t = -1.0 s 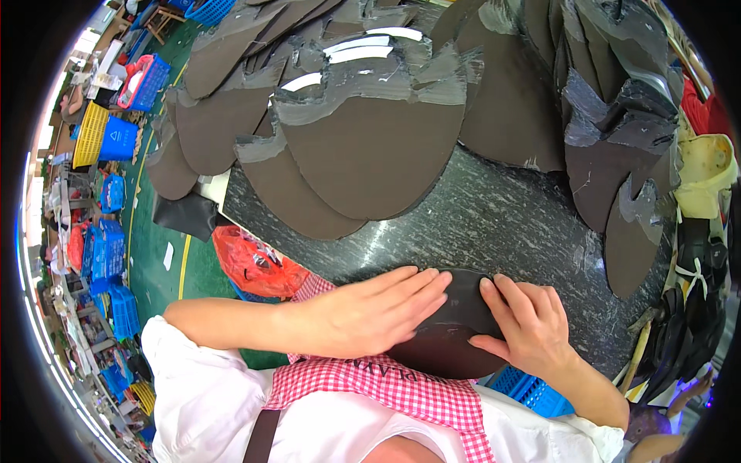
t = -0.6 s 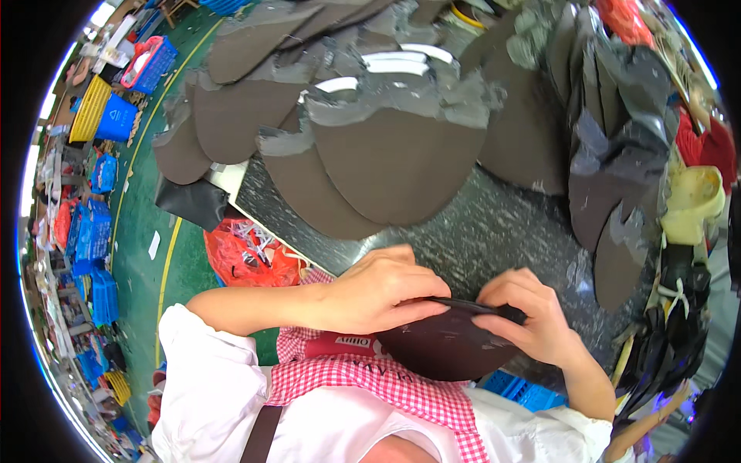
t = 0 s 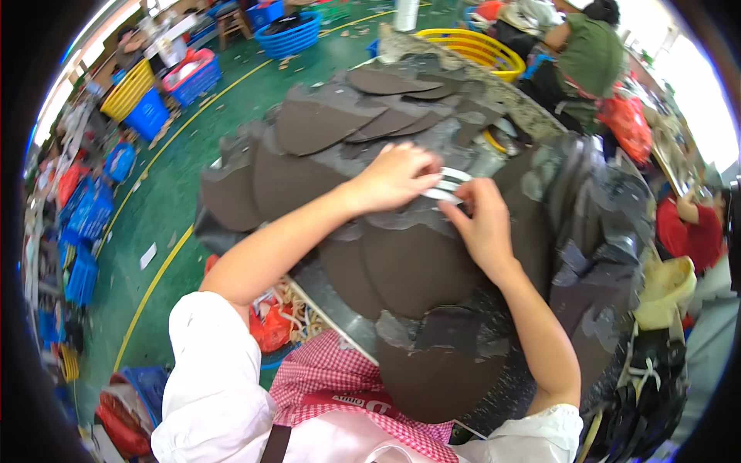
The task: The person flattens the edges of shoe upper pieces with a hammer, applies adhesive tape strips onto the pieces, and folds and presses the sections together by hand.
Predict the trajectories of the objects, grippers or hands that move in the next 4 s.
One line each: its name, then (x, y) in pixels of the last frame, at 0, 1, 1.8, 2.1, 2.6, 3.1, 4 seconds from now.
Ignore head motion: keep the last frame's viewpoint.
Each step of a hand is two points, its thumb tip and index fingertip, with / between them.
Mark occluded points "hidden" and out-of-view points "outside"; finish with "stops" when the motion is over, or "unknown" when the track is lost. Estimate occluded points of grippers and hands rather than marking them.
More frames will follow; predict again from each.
dark brown shoe upper piece with white tape: (423, 252) (433, 376) (436, 377) (433, 376) (431, 367) stops
dark brown shoe upper piece with white tape: (345, 269) (345, 269) (345, 269) (345, 269) (385, 232) (433, 405) (435, 392)
left hand: (432, 183)/(433, 169) (438, 337)/(451, 320) (419, 355)/(443, 333) (389, 389)/(403, 375) (310, 107)/(364, 104) (460, 340)/(446, 362) (421, 365)/(446, 342)
right hand: (444, 206)/(462, 196) (458, 344)/(459, 317) (470, 357)/(465, 342) (488, 365)/(472, 344) (419, 183)/(423, 173) (458, 362)/(480, 308) (476, 363)/(470, 336)

